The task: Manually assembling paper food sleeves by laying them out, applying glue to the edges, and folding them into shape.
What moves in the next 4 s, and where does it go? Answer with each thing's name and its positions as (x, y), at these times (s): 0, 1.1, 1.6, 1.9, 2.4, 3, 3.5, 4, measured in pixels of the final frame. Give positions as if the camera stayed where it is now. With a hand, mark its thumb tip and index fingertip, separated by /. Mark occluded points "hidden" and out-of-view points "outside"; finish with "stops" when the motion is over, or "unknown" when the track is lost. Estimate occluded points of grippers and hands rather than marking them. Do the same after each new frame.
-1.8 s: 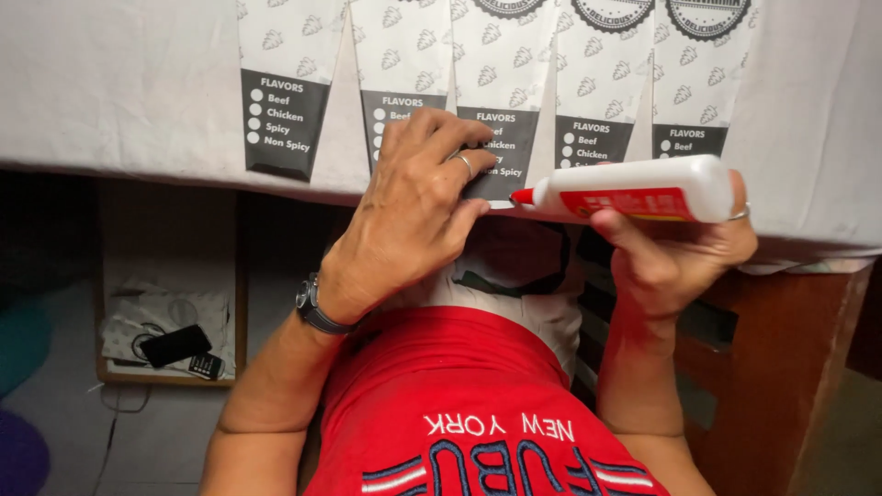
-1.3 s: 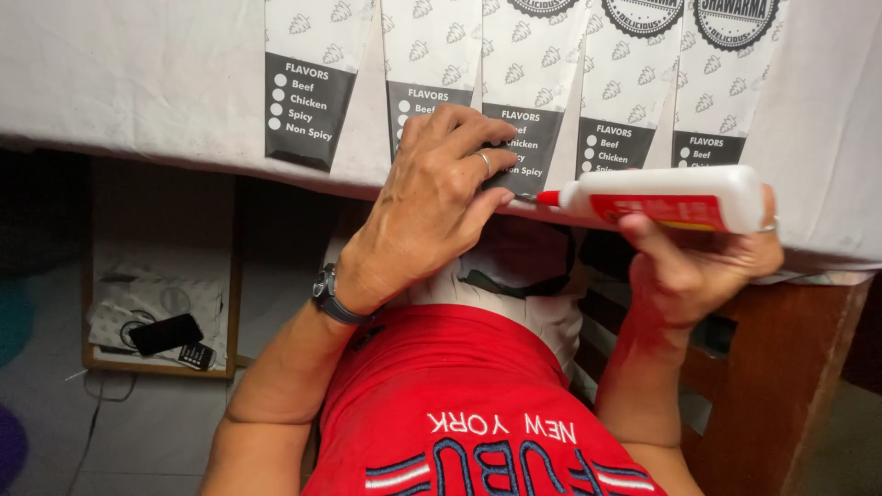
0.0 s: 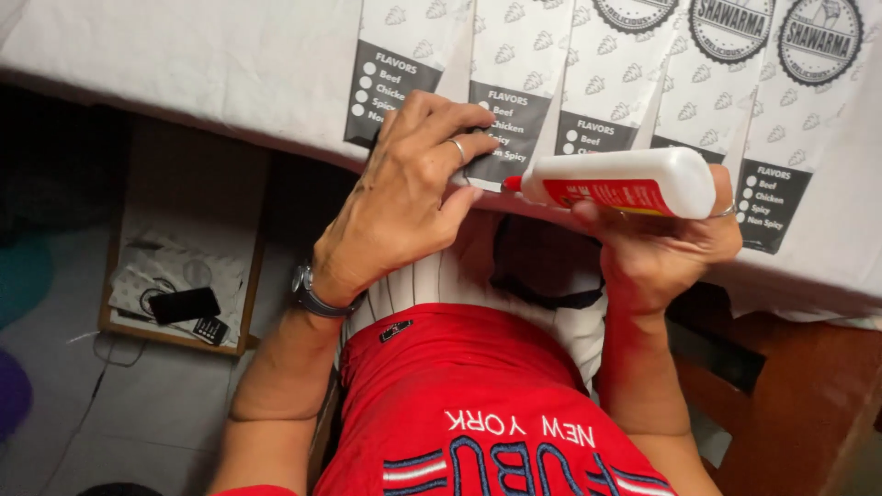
white glue bottle with red tip: (617, 185) (624, 190) (614, 165) (526, 143) (460, 134) (487, 141) (634, 152) outside
left hand: (471, 185)/(491, 145) (452, 149)/(487, 141) (382, 132)/(376, 115) (388, 148)/(390, 120) (350, 166)/(381, 127) (354, 127)/(390, 122) (344, 125)/(387, 116) (584, 168)/(644, 149)
right hand: (580, 199)/(662, 201) (592, 204)/(704, 178) (579, 183)/(675, 153) (492, 167)/(579, 136) (429, 157)/(507, 144) (454, 162)/(548, 120) (607, 164)/(670, 130) outside

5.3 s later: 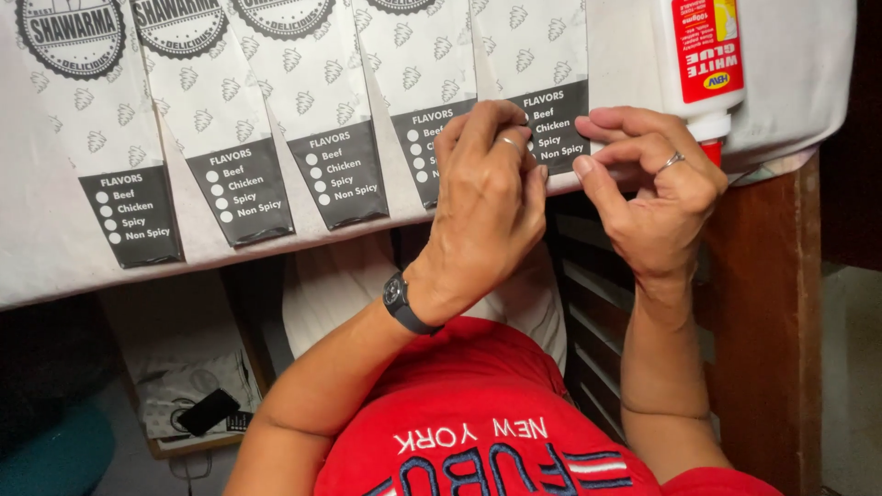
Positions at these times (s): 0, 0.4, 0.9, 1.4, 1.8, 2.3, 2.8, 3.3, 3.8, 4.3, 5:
printed shawarma paper sleeve: (314, 83) (314, 83) (314, 83) (314, 83) (314, 83) (314, 83) (314, 83) (314, 83) (322, 96) (326, 98) (319, 92)
left hand: (530, 165)/(528, 152) (513, 171)/(526, 162) (502, 174)/(521, 154) (416, 216)/(420, 195) (410, 212)/(417, 204) (420, 199)/(405, 194) (449, 184)/(410, 172) (342, 230)/(345, 214) (319, 243)/(319, 223) (316, 216)/(311, 235) (338, 208)/(307, 197)
right hand: (582, 149)/(595, 161) (571, 150)/(600, 122) (588, 148)/(594, 126) (465, 205)/(465, 187) (476, 198)/(470, 197) (459, 180)/(474, 174) (471, 169)/(462, 168) (440, 185)/(423, 182) (379, 225)/(363, 223) (365, 204)/(373, 215) (362, 193)/(349, 194)

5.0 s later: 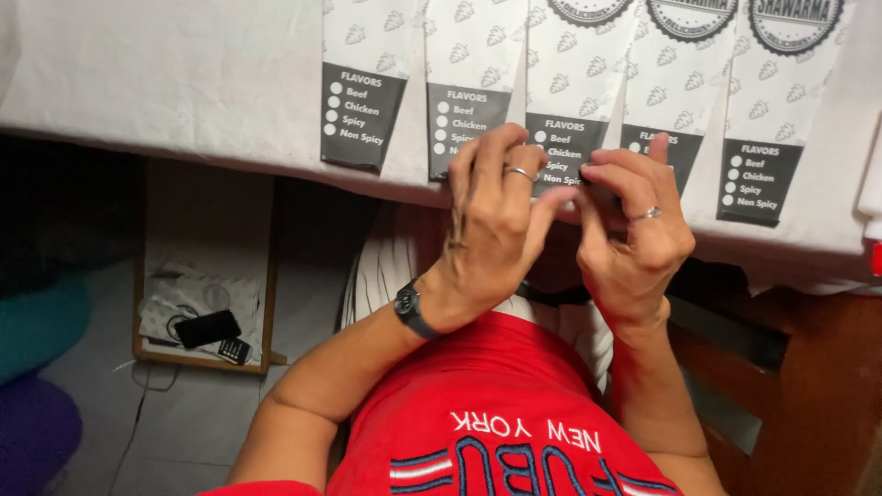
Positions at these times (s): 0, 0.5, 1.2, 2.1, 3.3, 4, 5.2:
printed shawarma paper sleeve: (372, 41) (372, 41) (372, 41) (372, 41) (382, 52) (388, 52) (386, 42)
printed shawarma paper sleeve: (475, 52) (475, 52) (477, 63) (477, 59) (492, 40) stops
left hand: (565, 184)/(542, 164) (452, 189)/(459, 176) (430, 172)/(431, 171) (455, 154)/(436, 134) (330, 183)/(335, 169) (344, 170)/(341, 160) (317, 146)/(308, 123)
right hand: (588, 179)/(588, 175) (574, 179)/(561, 175) (486, 180)/(487, 185) (490, 165)/(487, 158) (391, 180)/(381, 181) (392, 170)/(389, 178) (389, 153)/(390, 142)

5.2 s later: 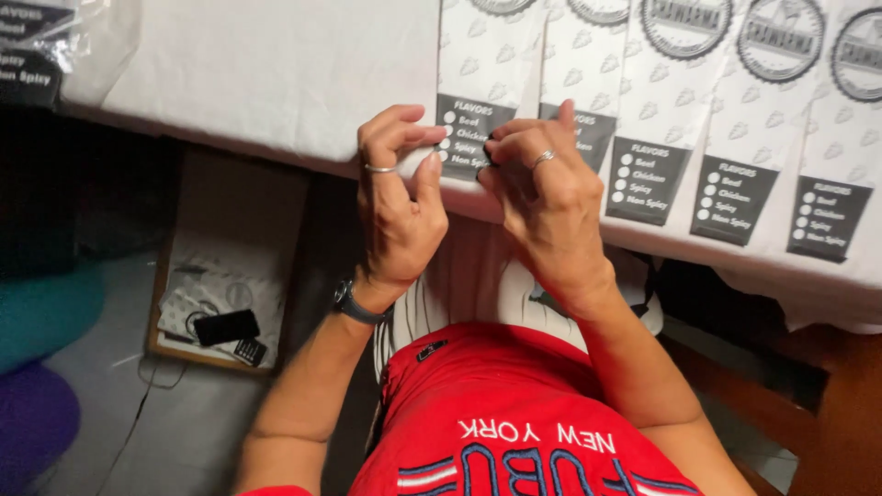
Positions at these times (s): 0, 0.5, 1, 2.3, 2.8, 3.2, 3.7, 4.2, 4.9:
printed shawarma paper sleeve: (487, 62) (487, 62) (497, 42) (497, 42) (497, 42) (505, 38) (597, 77) (661, 120) (686, 14)
printed shawarma paper sleeve: (846, 141) (846, 141) (846, 141) (846, 141) (846, 141) (853, 129) (695, 103) hidden hidden
left hand: (425, 154)/(426, 133) (443, 147)/(426, 117) (594, 292)/(603, 283) (588, 282)/(589, 272) (577, 297)/(569, 286) (548, 56)/outside (666, 51)/outside (707, 60)/(626, 3) outside
right hand: (488, 166)/(497, 156) (504, 171)/(509, 156) (601, 289)/(605, 284) (610, 296)/(618, 288) (656, 303)/(643, 313) (836, 193)/outside (682, 135)/(756, 71) (655, 114)/(708, 48) (861, 8)/outside

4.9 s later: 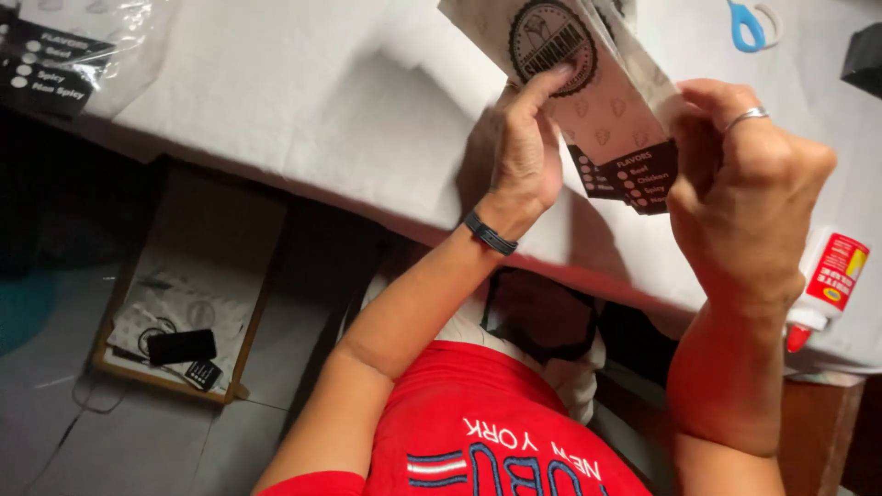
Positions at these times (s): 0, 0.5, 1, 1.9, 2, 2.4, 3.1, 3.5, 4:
printed shawarma paper sleeve: (593, 99) (595, 99) (606, 145) (598, 148) (599, 146) (590, 150) (582, 159) stops
left hand: (565, 79)/(567, 70) (568, 75)/(571, 60) (497, 113)/(470, 28) (546, 121)/(549, 60) (541, 123)/(547, 61) (538, 135)/(540, 75) (540, 132)/(541, 86) stops
right hand: (693, 108)/(685, 90) (641, 181)/(756, 76) (673, 195)/(726, 155) (710, 213)/(744, 172) (708, 216)/(747, 168) (743, 192)/(739, 186) (747, 189)/(747, 183) (707, 220)/(740, 172) (711, 211)/(727, 184)

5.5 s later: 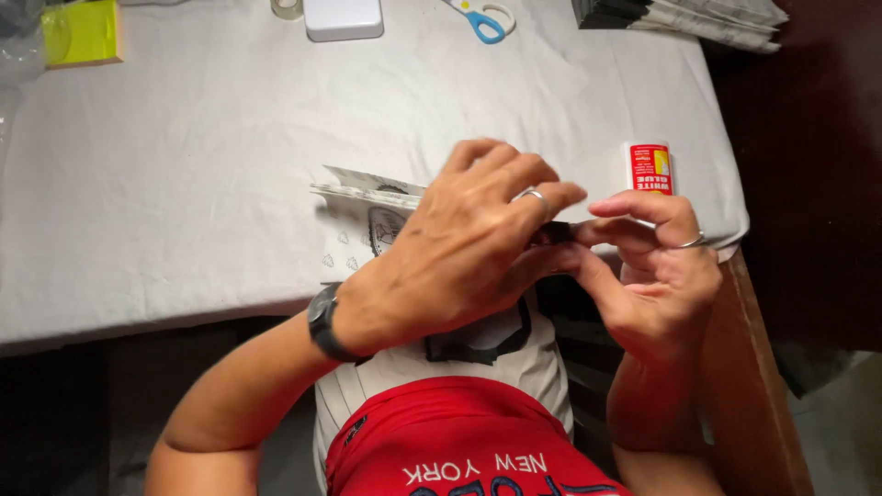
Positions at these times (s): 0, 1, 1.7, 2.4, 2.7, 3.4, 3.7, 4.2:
white glue bottle with red tip: (649, 171) (649, 171) (497, 64) (434, 20) stops
printed shawarma paper sleeve: (393, 214) (292, 148) (216, 233) (316, 201) (318, 215) (415, 183) (455, 153) (465, 125)
left hand: (579, 253)/(573, 199) (490, 271)/(471, 232) (234, 60)/(227, 69) (325, 32)/(328, 53) (360, 81)/(368, 88) (487, 54)/(471, 28) (501, 24)/(493, 25) (333, 127)/(342, 79)
right hand: (565, 241)/(600, 207) (673, 201)/(641, 222) (471, 61)/(506, 40) (385, 55)/(384, 25) (394, 106)/(403, 86) (490, 80)/(513, 55) (537, 112)/outside (597, 131)/(620, 108)

